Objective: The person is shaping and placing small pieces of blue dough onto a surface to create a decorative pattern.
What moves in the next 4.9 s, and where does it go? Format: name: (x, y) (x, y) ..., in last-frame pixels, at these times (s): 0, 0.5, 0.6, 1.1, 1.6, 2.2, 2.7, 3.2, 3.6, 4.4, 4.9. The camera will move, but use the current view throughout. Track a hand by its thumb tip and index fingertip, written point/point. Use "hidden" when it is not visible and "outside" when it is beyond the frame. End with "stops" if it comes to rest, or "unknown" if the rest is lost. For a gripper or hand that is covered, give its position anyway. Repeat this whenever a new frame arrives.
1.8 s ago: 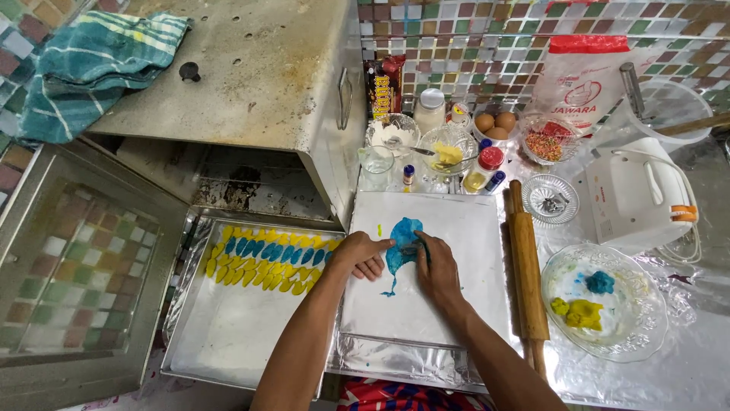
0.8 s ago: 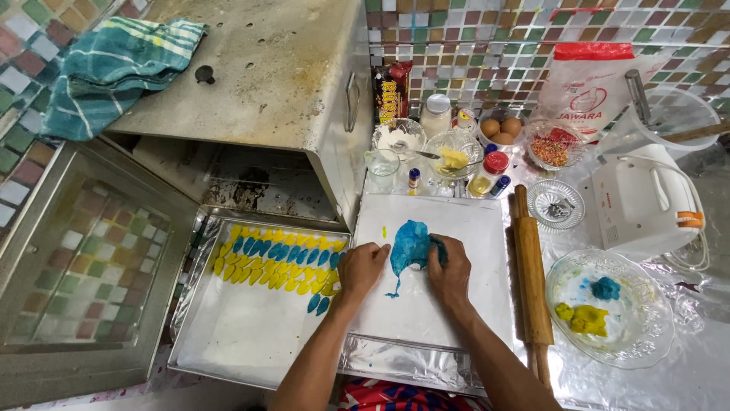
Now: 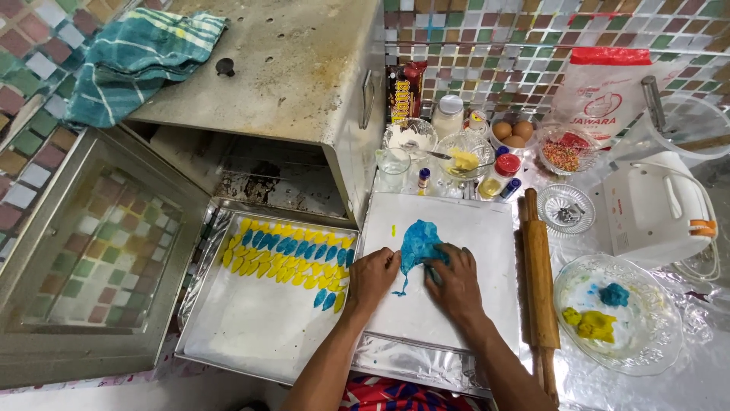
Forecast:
left hand: (399, 253)/(389, 267) (399, 253)/(389, 267) (399, 252)/(390, 267) (399, 253)/(390, 268) (400, 253)/(391, 266) (399, 251)/(391, 265) (399, 250)/(391, 265) (398, 250)/(390, 265) (399, 250)/(391, 265) (403, 263)/(409, 264) (401, 263)/(411, 257)
right hand: (428, 271)/(427, 265) (431, 267)/(427, 258) (434, 267)/(430, 253) (435, 267)/(433, 257) (444, 269)/(418, 256) (432, 261)/(419, 250) (433, 262)/(419, 252) (433, 264)/(418, 247) (440, 243)/(429, 231) (430, 263)/(418, 254) (429, 263)/(416, 252)

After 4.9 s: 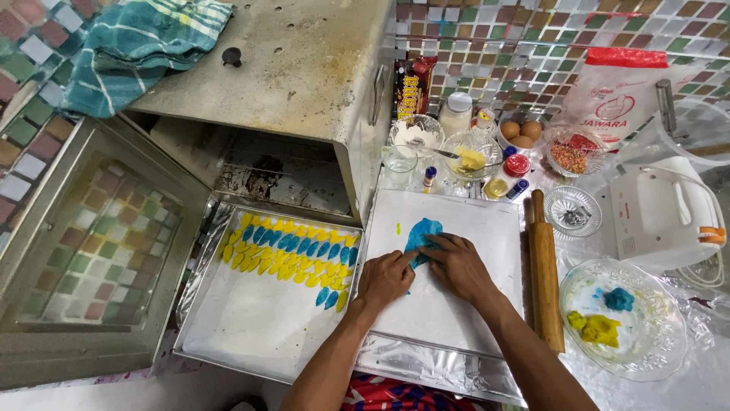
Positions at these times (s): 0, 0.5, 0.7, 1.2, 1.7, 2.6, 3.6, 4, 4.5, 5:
left hand: (406, 264)/(416, 259) (407, 264)/(420, 255) (408, 265)/(419, 260) (422, 263)/(422, 259) (424, 261)/(410, 214) (424, 263)/(392, 209) stops
right hand: (434, 265)/(420, 253) (434, 249)/(437, 229) (434, 248)/(443, 223) (434, 251)/(457, 217) (431, 248)/(467, 214) (430, 246)/(472, 215) (429, 240)/(470, 215) (421, 241)/(470, 215) (428, 250)/(470, 218) (427, 253)/(469, 220)

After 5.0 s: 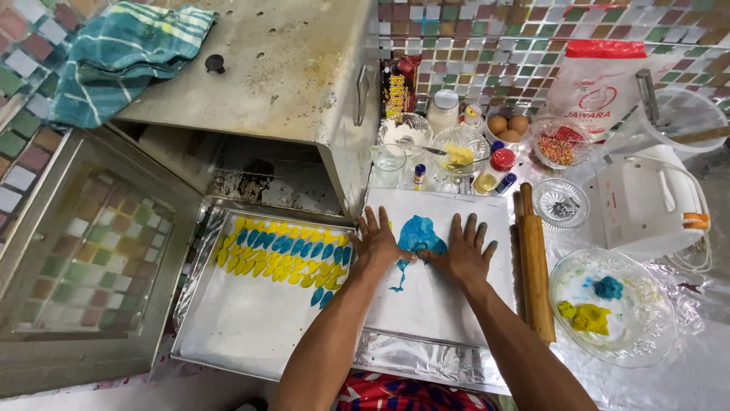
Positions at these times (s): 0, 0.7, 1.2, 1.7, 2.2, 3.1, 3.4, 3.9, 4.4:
small fluted metal cookie cutter: (421, 248) (422, 248) (422, 250) (421, 250) (419, 252) (419, 251) (419, 256) (430, 253) (450, 253)
left hand: (417, 255)/(381, 209) (417, 256)/(381, 209) (422, 248)/(378, 209) (391, 227)/(389, 228) stops
right hand: (418, 249)/(458, 215) (423, 236)/(458, 214) (425, 243)/(453, 217) (420, 253)/(447, 221) (415, 265)/(419, 245) (415, 263)/(418, 240) (418, 265)/(416, 242) (430, 262)/(430, 245) (449, 256)/(448, 243)

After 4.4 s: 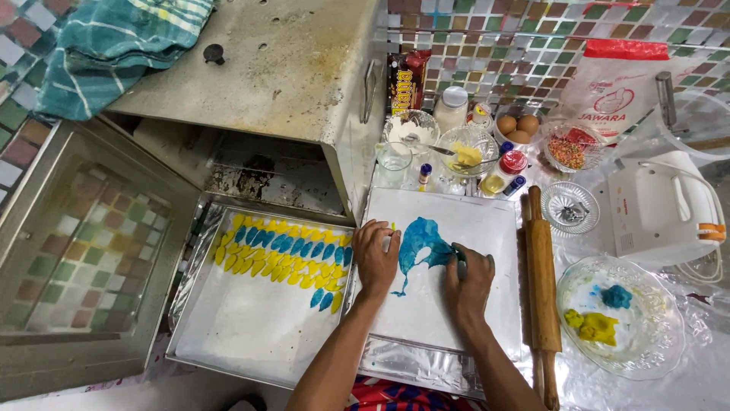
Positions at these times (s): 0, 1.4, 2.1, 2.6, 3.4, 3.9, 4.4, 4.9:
small fluted metal cookie cutter: (455, 256) (438, 257) (438, 259) (437, 259) (433, 262) (431, 264) (446, 258) (441, 259)
leaf-shaped blue dough piece: hidden hidden hidden hidden hidden hidden (405, 240) (382, 236)
left hand: (399, 231)/(394, 233) (429, 258)/(427, 253) (431, 261)/(434, 247) (432, 262)/(434, 249) (435, 267)/(438, 250) (428, 259)/(433, 253) (407, 238)/(411, 232) (371, 233)/(374, 226)
right hand: (454, 260)/(453, 246) (434, 265)/(439, 253) (444, 264)/(442, 254) (442, 265)/(442, 256) (440, 265)/(440, 261) (437, 265)/(436, 263) (454, 260)/(449, 258) (449, 261)/(447, 258)

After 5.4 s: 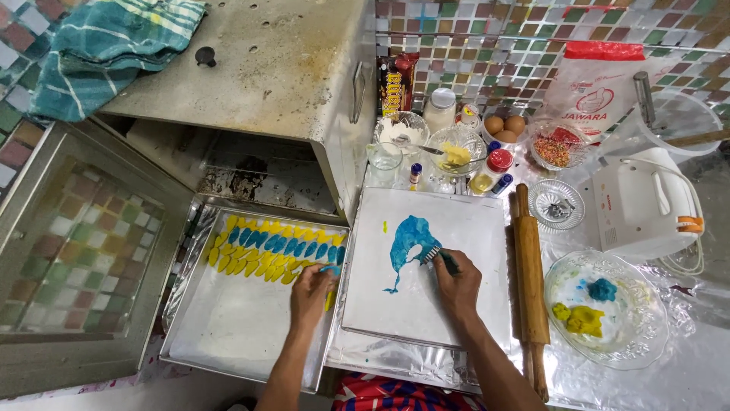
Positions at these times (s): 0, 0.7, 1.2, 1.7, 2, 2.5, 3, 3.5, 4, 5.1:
leaf-shaped blue dough piece: (328, 269) (301, 288) (301, 292) stops
left hand: (331, 275)/(327, 268) (298, 293)/(296, 290) (298, 297)/(299, 302) (289, 294)/(293, 300) (288, 294)/(289, 299) (288, 296)/(296, 289) (316, 284)/(315, 274) (405, 278)/(394, 264) (398, 274)/(393, 265) (396, 257)/(395, 258)

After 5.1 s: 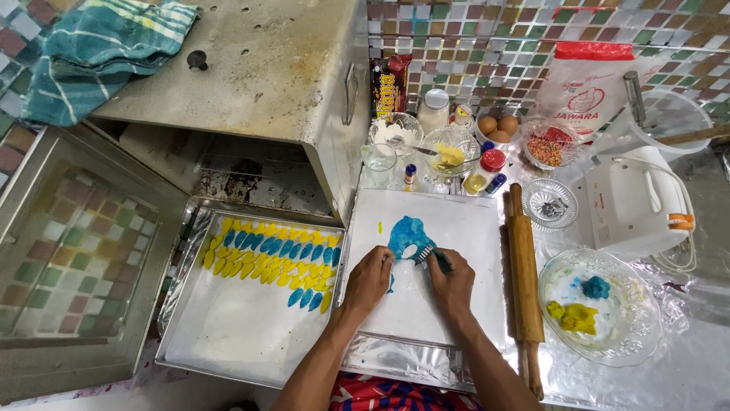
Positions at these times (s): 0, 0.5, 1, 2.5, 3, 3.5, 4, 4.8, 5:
leaf-shaped blue dough piece: hidden (377, 263) (373, 262) (301, 280) (279, 294) stops
left hand: (390, 258)/(390, 258) (385, 259)/(387, 258) (386, 258)/(384, 247) (304, 282)/(306, 273) (280, 299)/(286, 293) (270, 306)/(278, 282) (281, 299)/(278, 289) (285, 295)/(282, 293) (271, 292)/(272, 289)

